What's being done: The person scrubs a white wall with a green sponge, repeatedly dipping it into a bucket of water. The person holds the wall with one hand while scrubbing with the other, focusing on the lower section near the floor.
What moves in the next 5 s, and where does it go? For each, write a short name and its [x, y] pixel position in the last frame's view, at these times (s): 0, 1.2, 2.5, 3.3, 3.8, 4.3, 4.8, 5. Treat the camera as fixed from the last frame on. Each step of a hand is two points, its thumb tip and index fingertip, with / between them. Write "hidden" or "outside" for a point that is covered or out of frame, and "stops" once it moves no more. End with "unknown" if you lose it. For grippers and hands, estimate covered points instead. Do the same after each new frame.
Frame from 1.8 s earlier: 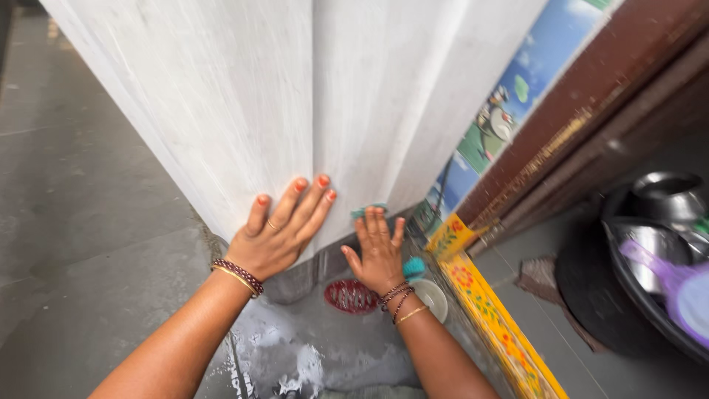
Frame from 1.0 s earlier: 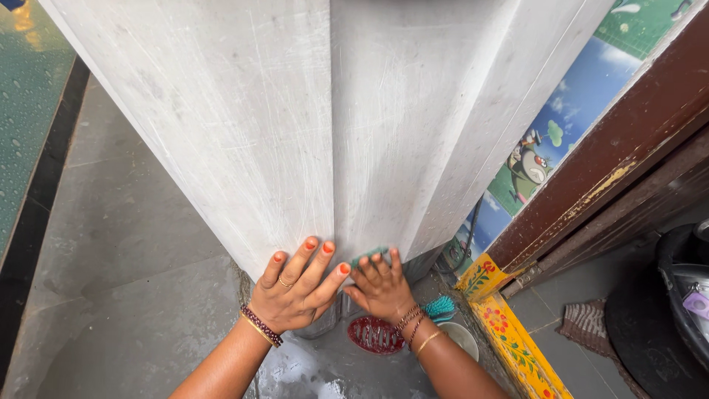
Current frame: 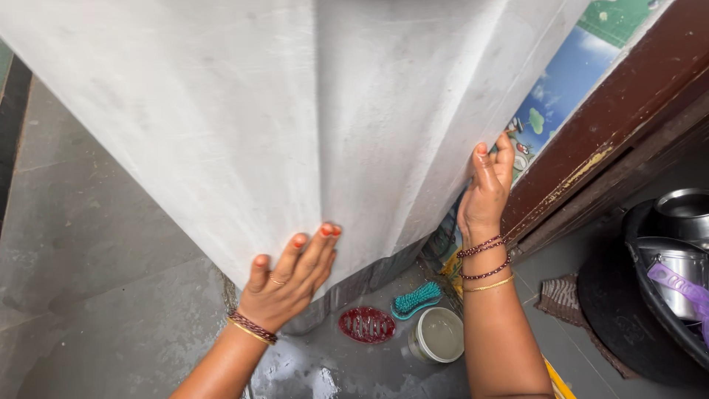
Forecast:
green scrub sponge: hidden hidden [372, 198] [308, 256] [192, 208] [225, 267] [263, 283] [274, 288]
left hand: [331, 250]/[335, 223] [314, 253]/[321, 223] [307, 260]/[313, 233] [273, 280]/[245, 265] [229, 331]/[158, 297] [191, 324]/[164, 259] [247, 276]/[178, 255] [261, 273]/[190, 263]
right hand: [482, 145]/[493, 124] [429, 336]/[430, 335] [340, 238]/[369, 200] [314, 290]/[302, 256] [227, 259]/[200, 231] [271, 295]/[232, 275] [287, 320]/[266, 308] [314, 327]/[293, 320]

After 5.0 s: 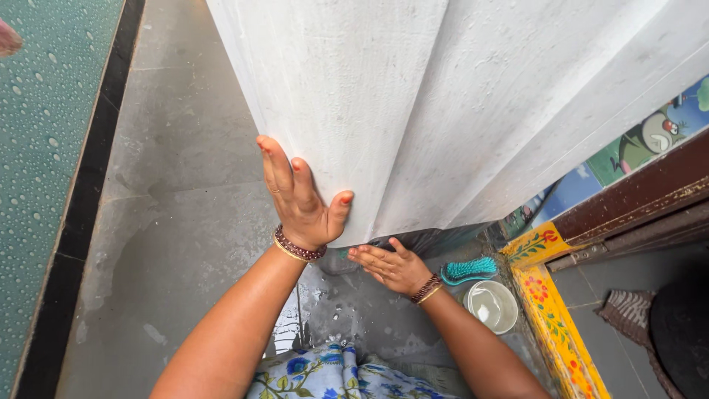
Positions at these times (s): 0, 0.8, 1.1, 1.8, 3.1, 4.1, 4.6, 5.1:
green scrub sponge: [344, 217] [362, 242] [378, 222] [428, 184] [579, 64] [547, 127] [624, 50] [697, 43]
left hand: [348, 192]/[295, 159] [354, 187]/[304, 151] [353, 188]/[306, 151] [355, 186]/[308, 151] [358, 189]/[313, 152] [357, 193]/[312, 158] [358, 195]/[310, 151] [374, 201]/[317, 158]
right hand: [367, 267]/[350, 255] [359, 266]/[360, 242] [373, 246]/[375, 223] [432, 189]/[425, 183] [481, 142]/[557, 85] [454, 163]/[526, 120] [494, 126]/[584, 73] [550, 122]/[655, 70]

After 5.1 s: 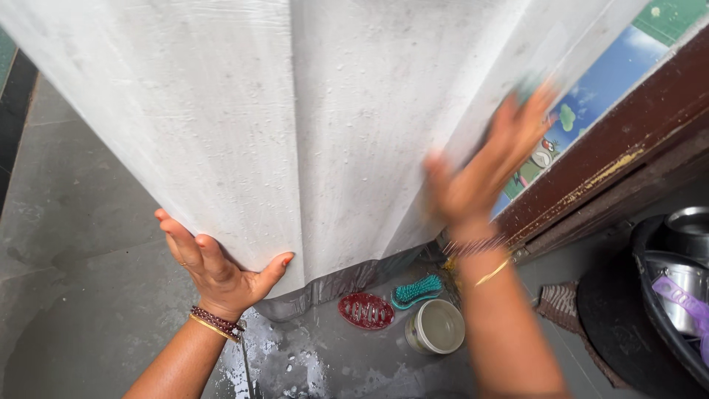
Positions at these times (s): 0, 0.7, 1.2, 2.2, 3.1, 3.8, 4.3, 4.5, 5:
green scrub sponge: [532, 89] [425, 239] [405, 245] [365, 256] [404, 189] hidden hidden hidden hidden
red oval soap dish: [366, 310] [366, 310] [366, 310] [366, 310] [366, 310] [373, 303] [366, 317] [390, 327] [401, 277]
left hand: [292, 260]/[206, 235] [291, 260]/[211, 238] [295, 256]/[216, 237] [296, 256]/[218, 240] stops
right hand: [436, 165]/[508, 113] [379, 261]/[421, 240] [385, 246]/[423, 231] [331, 284]/[352, 255] [358, 227]/[381, 199] [358, 328]/[359, 324] [366, 335]/[363, 324] [387, 303]/[389, 303] [429, 256]/[425, 251]

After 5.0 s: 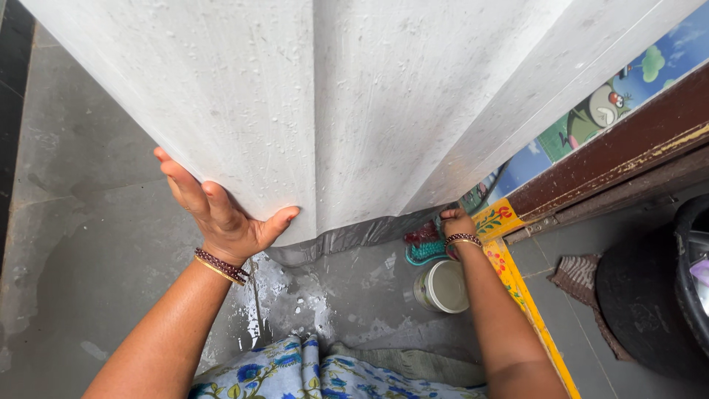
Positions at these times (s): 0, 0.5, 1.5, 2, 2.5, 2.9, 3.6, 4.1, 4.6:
green scrub sponge: hidden hidden [484, 181] [406, 227] [540, 119] [474, 181] [489, 183] [439, 205] [433, 189]
left hand: [301, 211]/[210, 186] [296, 210]/[208, 184] [297, 212]/[208, 188] [298, 209]/[212, 184] [294, 212]/[207, 186] [298, 212]/[215, 186] [300, 213]/[222, 188] [293, 218]/[284, 192] [297, 220]/[307, 189]
right hand: [446, 218]/[442, 213] [441, 308]/[444, 306] [496, 202]/[496, 191] [376, 236]/[415, 215] [446, 164]/[525, 137] [399, 210]/[461, 183] [422, 211]/[484, 183] [381, 225]/[431, 199] [372, 213]/[421, 192]

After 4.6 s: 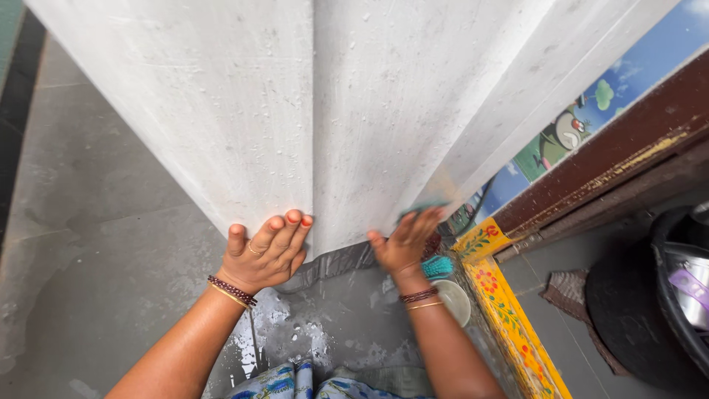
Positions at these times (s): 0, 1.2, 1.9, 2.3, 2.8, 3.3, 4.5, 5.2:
green scrub sponge: [423, 208] [437, 133] [453, 74] [369, 231] [398, 112] [358, 111] [294, 163] [239, 27]
left hand: [299, 240]/[309, 211] [304, 242]/[316, 217] [304, 243]/[314, 217] [303, 243]/[313, 217] [305, 244]/[311, 231] [303, 248]/[306, 233] [360, 235]/[311, 172] [322, 147]/[215, 56]
right hand: [368, 233]/[412, 212] [369, 190]/[417, 150] [376, 164]/[431, 104] [335, 256]/[351, 235] [342, 173]/[368, 138] [316, 177]/[335, 128] [280, 195]/[282, 164] [358, 213]/[364, 190]

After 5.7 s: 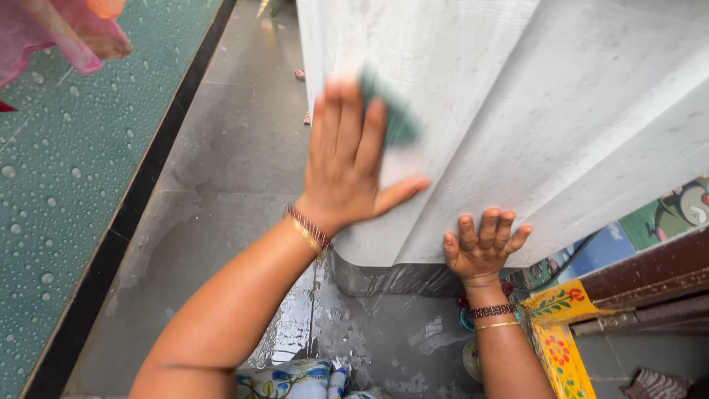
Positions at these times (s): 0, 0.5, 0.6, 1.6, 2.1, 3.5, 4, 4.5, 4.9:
green scrub sponge: [384, 109] [366, 258] [367, 255] [428, 137] hidden [478, 211] [537, 98] [426, 264] [565, 108]
left hand: [422, 185]/[369, 109] [360, 276]/[373, 255] [351, 276]/[365, 252] [409, 217]/[415, 146] [383, 306]/[414, 278] [468, 249]/[484, 211] [511, 204]/[491, 119] [400, 294]/[427, 269] [530, 200]/[535, 138]
right hand: [449, 237]/[465, 216] [449, 238]/[464, 219] [448, 238]/[464, 218] [447, 242]/[462, 223] [447, 245]/[462, 226] [479, 245]/[508, 224] [480, 247]/[509, 228] [491, 243]/[537, 231] [488, 246]/[540, 235]

